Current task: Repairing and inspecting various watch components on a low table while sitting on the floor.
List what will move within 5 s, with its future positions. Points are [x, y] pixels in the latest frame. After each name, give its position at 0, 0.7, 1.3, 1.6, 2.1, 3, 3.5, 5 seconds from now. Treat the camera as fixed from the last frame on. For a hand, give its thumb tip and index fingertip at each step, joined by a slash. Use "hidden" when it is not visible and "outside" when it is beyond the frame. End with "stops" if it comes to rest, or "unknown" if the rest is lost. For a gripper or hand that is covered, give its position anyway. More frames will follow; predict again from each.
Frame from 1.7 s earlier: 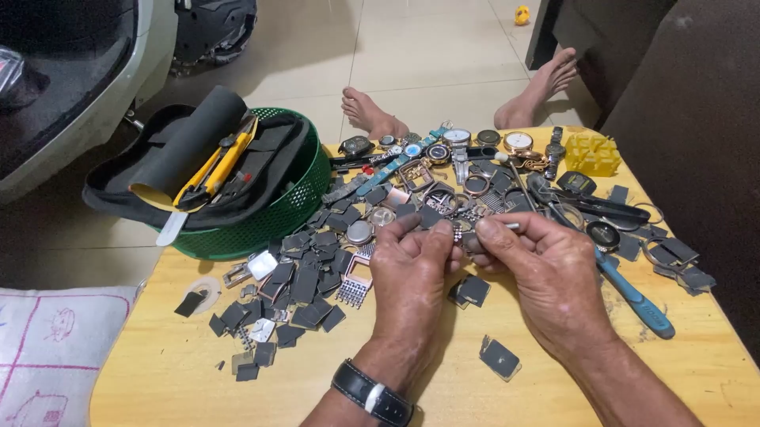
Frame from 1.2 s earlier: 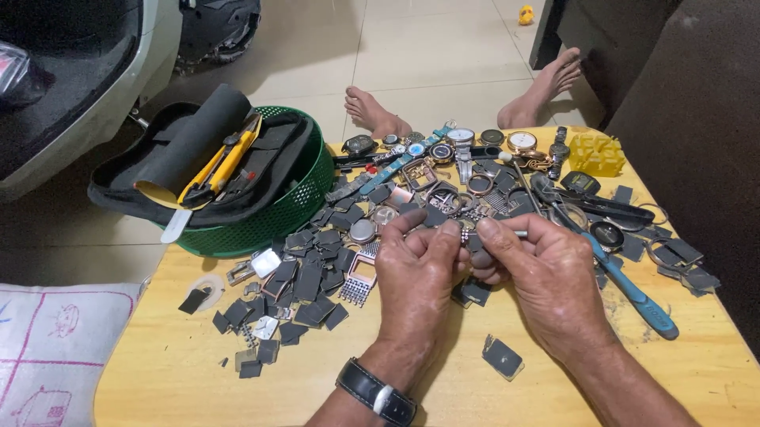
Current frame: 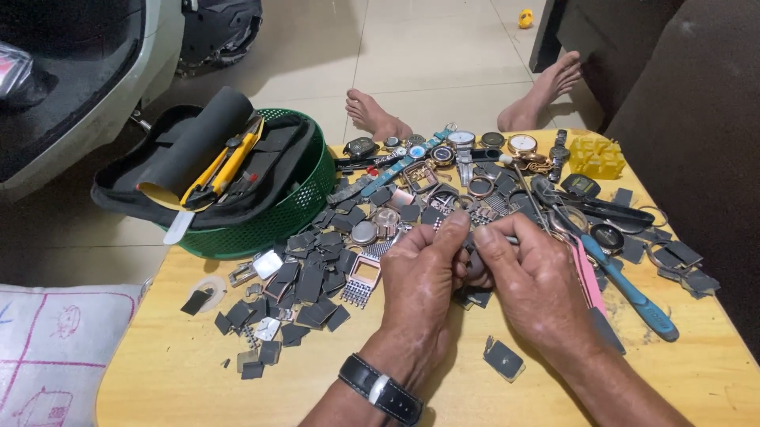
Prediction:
yellow plastic watch band holder block: [596, 157] [596, 157] [596, 157] [596, 157] [596, 157] [594, 149] [568, 151] [458, 269]
thin steel pin punch: [503, 240] [506, 236] [502, 235] [509, 224] [471, 241] hidden hidden [447, 228]
silver watch case with metal link band: [465, 247] [461, 229] [465, 238] [469, 230] [473, 249] [467, 237] [465, 238] hidden
left hand: [461, 219]/[454, 238] [448, 215]/[458, 231] [456, 220]/[456, 238] [458, 228]/[458, 222] [477, 267]/[482, 262] [467, 244]/[473, 234] [465, 243]/[469, 234] [444, 248]/[442, 234]
right hand: [481, 237]/[476, 252] [485, 238]/[475, 234] [479, 242]/[475, 241] [491, 235]/[483, 231] [483, 235]/[483, 250] [574, 166]/[628, 146] [563, 165]/[602, 140] [566, 241]/[564, 220]

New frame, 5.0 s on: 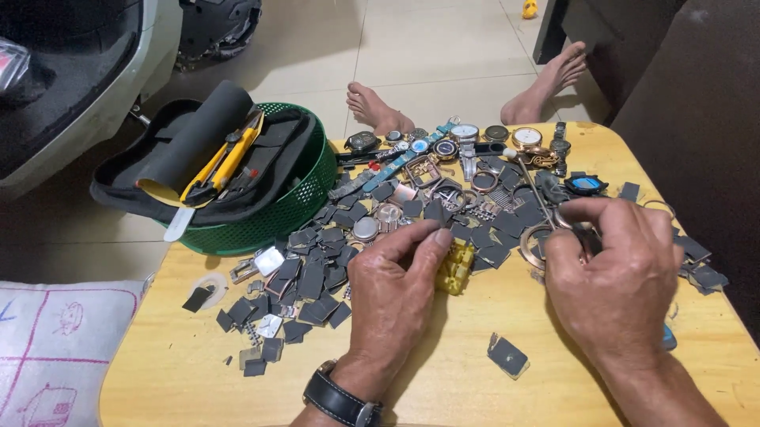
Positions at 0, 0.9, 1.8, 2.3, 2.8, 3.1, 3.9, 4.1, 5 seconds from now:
thin steel pin punch: [449, 223] [455, 213] [457, 209] [457, 209] [452, 208] [450, 210] [450, 212] [450, 211] [463, 213]
small watchmaker's hammer: [530, 181] [530, 181] [530, 181] [530, 181] [530, 181] [530, 181] [530, 181] [529, 174] [518, 159]
blue-handled tool: [669, 338] hidden [602, 254] hidden hidden hidden hidden hidden [659, 279]
left hand: [446, 243]/[444, 229] [453, 238]/[454, 221] [454, 235]/[455, 218] [454, 235]/[455, 221] [450, 233]/[449, 217] [448, 235]/[450, 218] [453, 234]/[451, 219] [453, 234]/[451, 219] [458, 239]/[460, 222]
right hand: [570, 236]/[568, 214] [574, 235]/[577, 214] [578, 248]/[592, 237] [574, 238]/[580, 232] [498, 201]/[503, 202] [456, 203]/[460, 208] [567, 204]/[574, 181] [533, 203]/[556, 211] [558, 204]/[559, 202]

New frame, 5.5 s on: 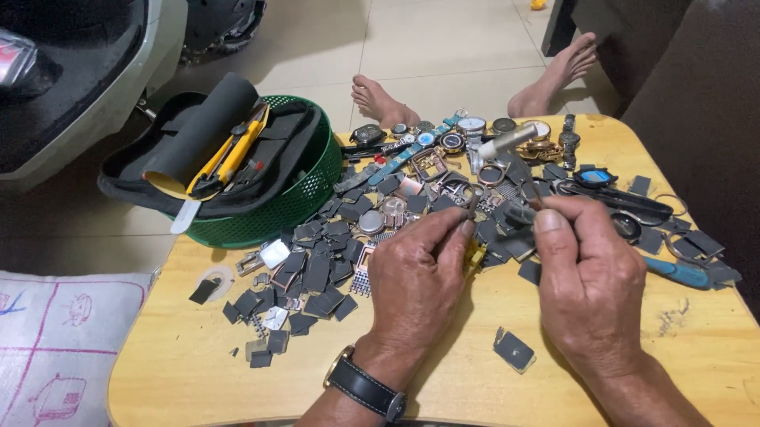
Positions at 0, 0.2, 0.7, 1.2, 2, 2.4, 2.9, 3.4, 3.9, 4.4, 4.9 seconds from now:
yellow plastic watch band holder block: [475, 255] [475, 255] [475, 255] [475, 255] [475, 255] [475, 255] [475, 255] [475, 255] [457, 259] [435, 262] [460, 263]
thin steel pin punch: [471, 206] [471, 210] [472, 212] [476, 212] [472, 211] [467, 204] [457, 211] [443, 201] [406, 191] [381, 189] [434, 214]
small watchmaker's hammer: [520, 168] [519, 181] [520, 199] [505, 206] [517, 203] [502, 221] [485, 213] stops
silver watch case with metal link band: hidden hidden hidden hidden hidden hidden [468, 239] [465, 238] [413, 231] stops
left hand: [465, 233]/[469, 214] [463, 233]/[467, 217] [464, 234]/[468, 217] [468, 236]/[470, 218] [467, 234]/[471, 221] [464, 226]/[470, 217] [465, 233]/[468, 220] [455, 228]/[458, 220] [428, 214]/[434, 214] [400, 211]/[409, 215] [436, 224]/[440, 226]
right hand: [547, 220]/[535, 209] [549, 228]/[539, 221] [556, 244]/[548, 238] [544, 249]/[538, 246] [561, 243]/[548, 248] [543, 244]/[547, 236] [484, 252]/[484, 244] [475, 258]/[474, 258] [483, 267]/[482, 277] [446, 232]/[449, 234] [459, 216]/[456, 221]

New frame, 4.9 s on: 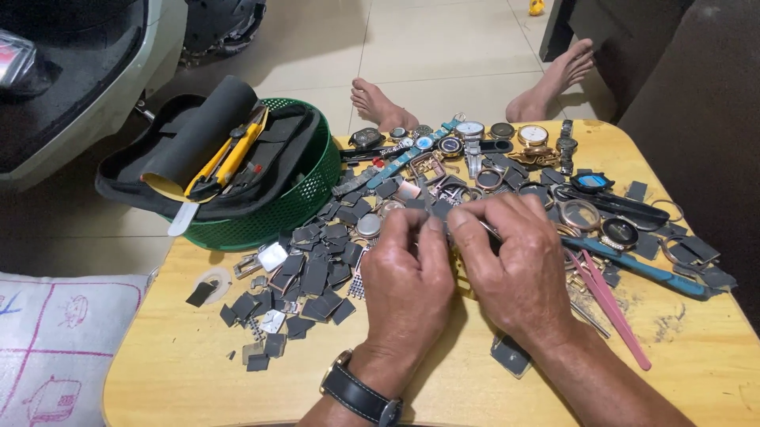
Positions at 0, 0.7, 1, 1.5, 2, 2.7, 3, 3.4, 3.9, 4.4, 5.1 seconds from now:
yellow plastic watch band holder block: [457, 268] [457, 268] [457, 268] [449, 258] [469, 248] [461, 222] [461, 222] [461, 222] [461, 222] [457, 205] [491, 185]
thin steel pin punch: [435, 217] [481, 196] [479, 198] [491, 207] [504, 206] [521, 205] [542, 205] [533, 228] [514, 236] [491, 239] [462, 243]
rose-gold rectangular watch case with link band: [357, 278] [357, 278] [357, 278] [357, 278] [357, 278] [383, 244] [381, 240] [390, 247] [424, 247] [402, 228] [429, 236]
left hand: [437, 227]/[441, 229] [425, 219]/[436, 217] [424, 230]/[430, 210] [470, 250]/[445, 217] [495, 269]/[448, 204] [390, 261]/[375, 230] [386, 252]/[377, 229] [375, 240]/[382, 212] [407, 237]/[408, 202] [399, 238]/[395, 207] [415, 223]/[412, 199]
right hand: [459, 220]/[456, 224] [475, 210]/[468, 220] [470, 223]/[477, 224] [485, 223]/[490, 230] [511, 218]/[521, 224] [512, 216]/[532, 170] [530, 200]/[543, 191] [504, 216]/[524, 222] [482, 221]/[485, 214] [433, 219]/[469, 156] [440, 254]/[443, 227]

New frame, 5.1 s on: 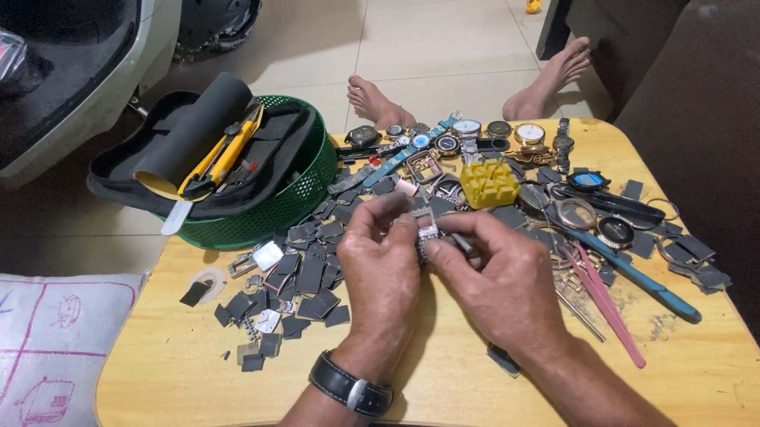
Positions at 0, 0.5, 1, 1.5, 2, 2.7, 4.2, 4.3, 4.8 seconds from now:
thin steel pin punch: [461, 242] [493, 227] [494, 224] [491, 229] stops
rose-gold rectangular watch case with link band: [427, 235] [444, 246] [428, 242] [421, 239] [414, 232] [416, 234] [428, 238] stops
left hand: [413, 222]/[411, 198] [439, 266]/[456, 227] [416, 218]/[434, 240] [415, 214]/[430, 239] [421, 215]/[421, 224] [421, 216]/[425, 227] [425, 216]/[434, 233] stops
right hand: [438, 253]/[442, 226] [464, 236]/[468, 212] [479, 228]/[474, 201] [463, 224]/[455, 232] [471, 222]/[461, 220] [467, 221]/[460, 224] stops

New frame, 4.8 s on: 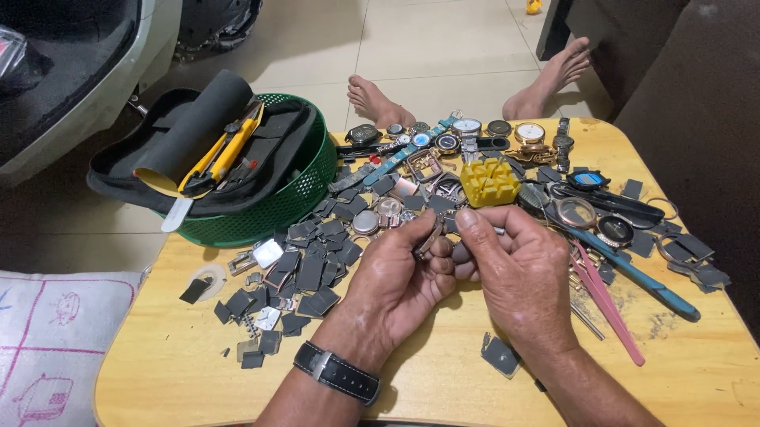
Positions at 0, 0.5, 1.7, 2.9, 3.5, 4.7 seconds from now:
rose-gold rectangular watch case with link band: [430, 236] [445, 236] [446, 244] [448, 240] [450, 241] [430, 239]
left hand: [424, 215]/[435, 229] [437, 214]/[451, 215] [429, 221]/[439, 227] [443, 237]/[448, 226] [441, 233]/[449, 232] [424, 217]/[442, 235]

